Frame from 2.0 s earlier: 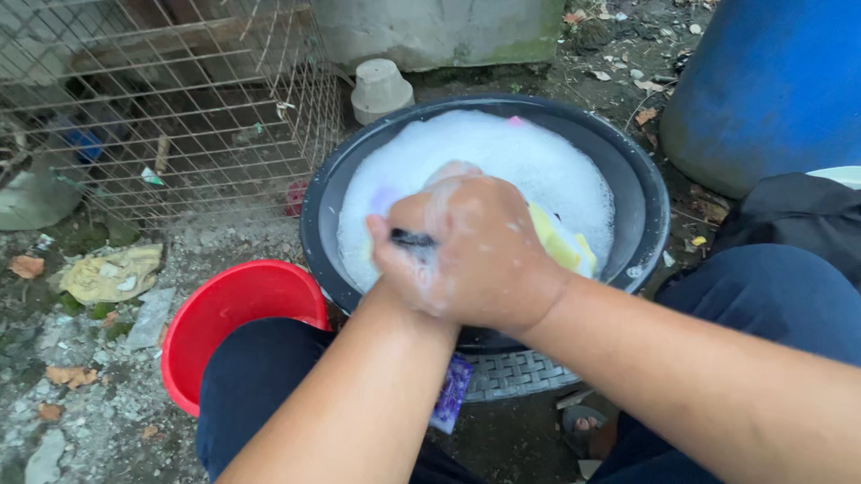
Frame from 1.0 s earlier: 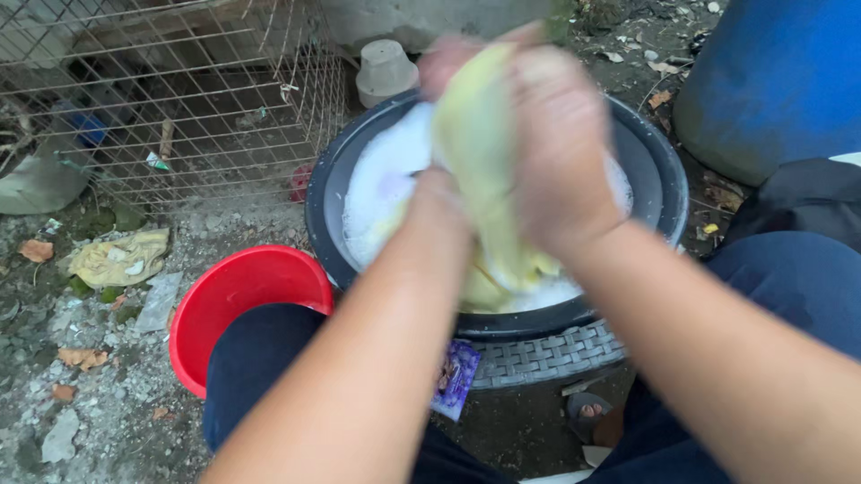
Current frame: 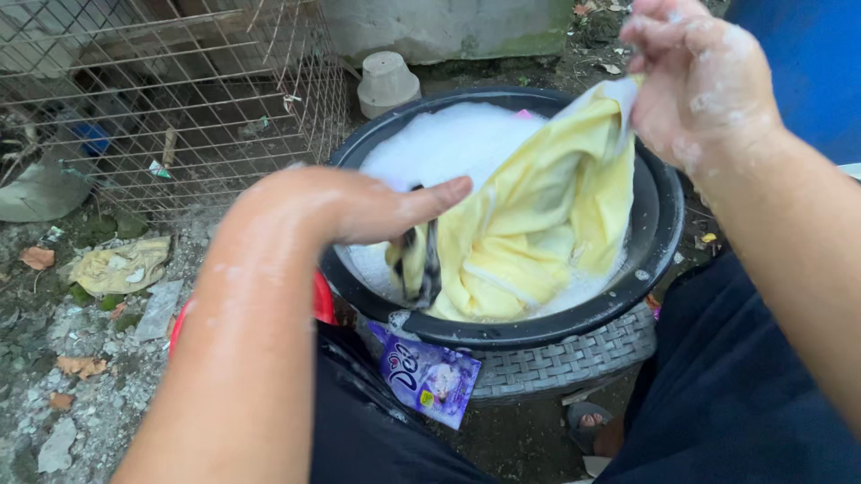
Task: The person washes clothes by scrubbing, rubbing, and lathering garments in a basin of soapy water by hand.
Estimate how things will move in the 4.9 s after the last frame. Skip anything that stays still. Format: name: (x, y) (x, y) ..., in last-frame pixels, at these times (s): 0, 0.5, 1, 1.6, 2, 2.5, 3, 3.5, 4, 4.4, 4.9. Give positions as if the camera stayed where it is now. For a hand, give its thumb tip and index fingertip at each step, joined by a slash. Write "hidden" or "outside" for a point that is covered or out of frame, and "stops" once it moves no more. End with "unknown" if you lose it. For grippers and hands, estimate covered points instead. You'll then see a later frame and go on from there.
pale yellow shirt with black trim: (531, 222) (466, 202) (463, 241) (507, 205) (487, 180) (500, 261) (513, 237) (499, 196) (474, 204) (466, 230) (470, 266)
left hand: (448, 160)/(395, 181) (421, 3)/(445, 31) (445, 120)/(479, 130) (450, 62)/(458, 103) (452, 2)/(445, 38) (473, 118)/(550, 132) (416, 99)/(495, 125) (385, 156)/(361, 148) (318, 145)/(316, 129) (447, 150)/(482, 144) (446, 153)/(468, 172)
right hand: (655, 30)/(650, 25) (507, 156)/(509, 125) (451, 113)/(455, 130) (546, 51)/(566, 75) (531, 120)/(537, 114) (492, 126)/(494, 142) (537, 127)/(550, 147) (619, 76)/(609, 84) (658, 130)/(648, 121) (469, 160)/(452, 153) (453, 197)/(454, 196)

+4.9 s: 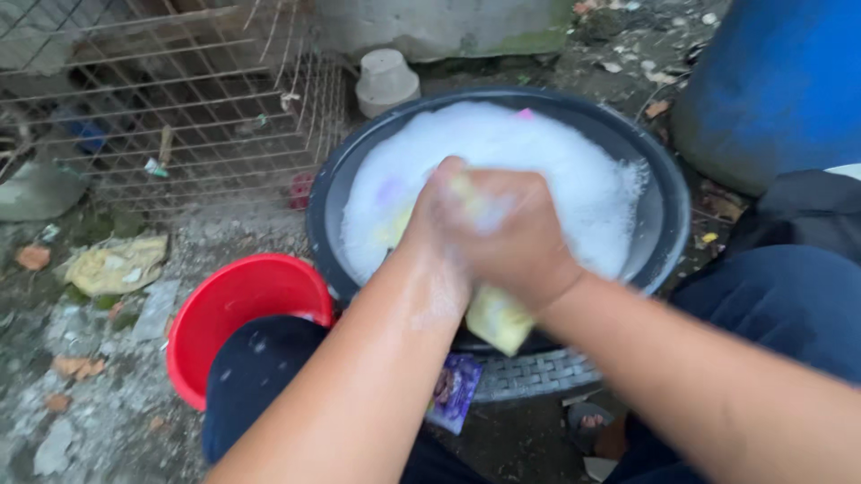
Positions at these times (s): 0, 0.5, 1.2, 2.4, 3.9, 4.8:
pale yellow shirt with black trim: (484, 262) (524, 254) (483, 174) (553, 179) (572, 224) (566, 185)
left hand: (464, 145)/(487, 166) (488, 300)/(457, 204) (446, 98)/(501, 102) (489, 160)/(479, 153) (507, 81)/(539, 104) (463, 104)/(509, 99)
right hand: (472, 189)/(472, 189) (550, 197)/(552, 139) (493, 124)/(480, 81) (612, 71)/(609, 44) (483, 191)/(495, 200) (466, 128)/(457, 135)

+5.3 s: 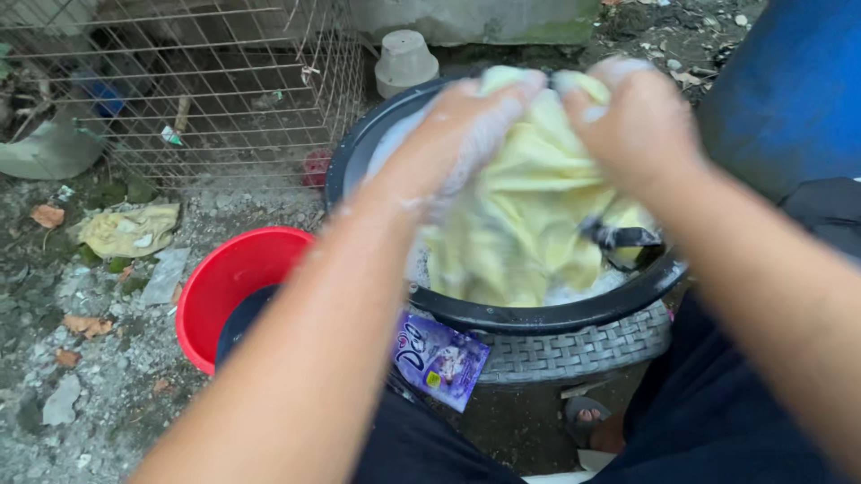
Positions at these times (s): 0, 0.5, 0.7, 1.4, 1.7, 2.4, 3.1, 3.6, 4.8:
pale yellow shirt with black trim: (531, 195) (545, 227) (520, 241) (535, 272) (532, 195) (545, 181) (510, 222) (491, 188) (486, 193)
left hand: (511, 65)/(522, 88) (500, 208)/(472, 164) (522, 268)/(474, 196) (472, 264)/(456, 233) (471, 145)/(465, 123) (504, 121)/(492, 111) (450, 155)/(464, 157) (395, 126)/(447, 128) outside/(392, 9)
right hand: (557, 98)/(570, 104) (557, 191)/(555, 138) (536, 272)/(523, 190) (522, 254)/(525, 217) (562, 104)/(562, 79) outside (507, 111)/(514, 112) (535, 98)/(518, 113) (548, 187)/(561, 181)

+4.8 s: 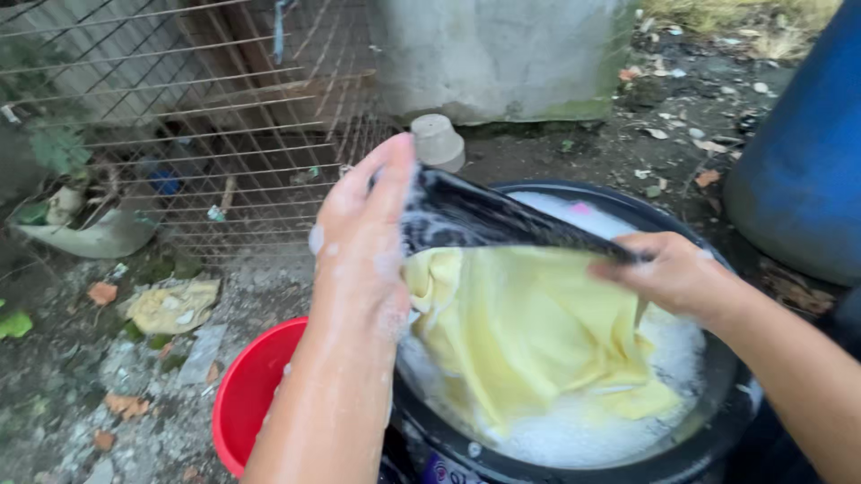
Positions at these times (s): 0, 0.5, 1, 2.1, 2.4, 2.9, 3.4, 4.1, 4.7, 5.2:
pale yellow shirt with black trim: (525, 309) (580, 364) (567, 326) (533, 367) (540, 312) (526, 318) (549, 325) (540, 285) (535, 297) (585, 298)
left hand: (419, 157)/(431, 154) (529, 237)/(562, 240) (511, 210)/(510, 232) (514, 217)/(551, 239) (527, 184)/(529, 204) (466, 185)/(524, 184) (487, 188)/(538, 199) (410, 162)/(510, 169) (425, 210)/(425, 231) (565, 215)/(568, 223)
right hand: (587, 289)/(599, 277) (510, 218)/(524, 226) (553, 167)/(574, 188) (482, 248)/(489, 253) (555, 159)/(537, 109) (558, 241)/(517, 228) (561, 220)/(566, 212) (618, 188)/(618, 174) (660, 167)/(653, 176) (658, 87)/(637, 123)

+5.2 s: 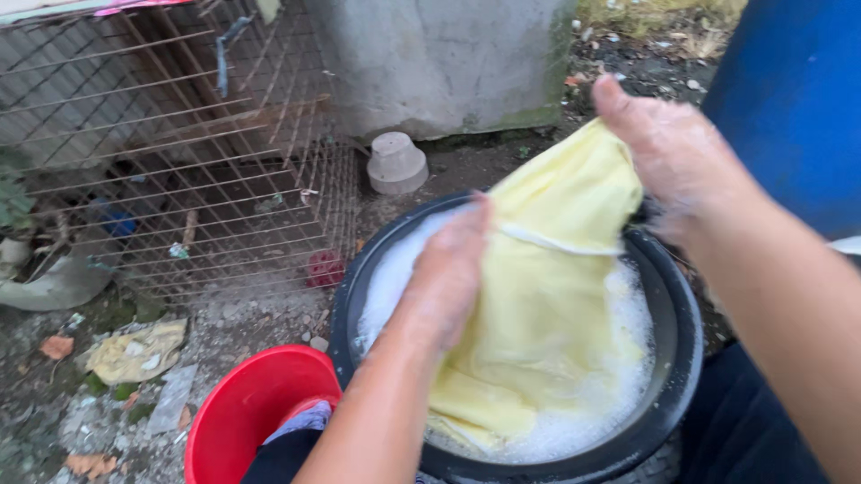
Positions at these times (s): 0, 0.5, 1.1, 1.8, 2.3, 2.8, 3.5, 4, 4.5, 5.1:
pale yellow shirt with black trim: (545, 296) (543, 352) (515, 330) (507, 371) (521, 337) (473, 321) (482, 332) (442, 312) (475, 308) (519, 340)
left hand: (519, 218)/(527, 226) (516, 212)/(550, 222) (515, 199)/(505, 214) (476, 227)/(509, 226) (470, 239)/(498, 240) (379, 132)/(356, 160) (349, 148)/(419, 196) (393, 142)/(385, 152) (420, 223)/(475, 224) (478, 222)/(450, 237)
right hand: (591, 98)/(579, 130) (464, 208)/(476, 229) (491, 128)/(513, 164) (463, 264)/(465, 260) (498, 228)/(508, 251) (514, 320)/(503, 320) (529, 157)/(510, 187) (478, 337)/(482, 313) (486, 260)/(476, 237) (498, 245)/(510, 219)

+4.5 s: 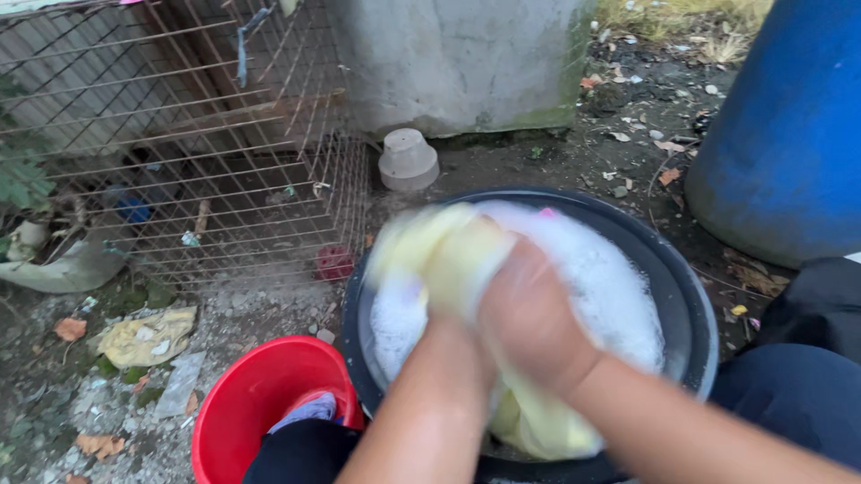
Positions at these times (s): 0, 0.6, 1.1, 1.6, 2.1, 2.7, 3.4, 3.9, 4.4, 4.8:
pale yellow shirt with black trim: (484, 309) (527, 343) (491, 316) (520, 397) (509, 327) (504, 315) (531, 321) (503, 338) (528, 349) (517, 352)
left hand: (431, 222)/(486, 225) (489, 223)/(460, 237) (393, 130)/(442, 163) (448, 218)/(491, 227) (445, 178)/(460, 193) (412, 200)/(391, 218) (469, 229)/(433, 197) (476, 197)/(497, 216) (487, 226)/(520, 230) (497, 235)/(541, 250)
right hand: (496, 261)/(487, 238) (508, 247)/(521, 221) (524, 283)/(525, 255) (465, 251)/(466, 264) (549, 213)/(554, 223) (610, 227)/(613, 204) (616, 171)/(616, 170) (543, 274)/(540, 241) (479, 185)/(484, 198) (493, 199)/(497, 203)

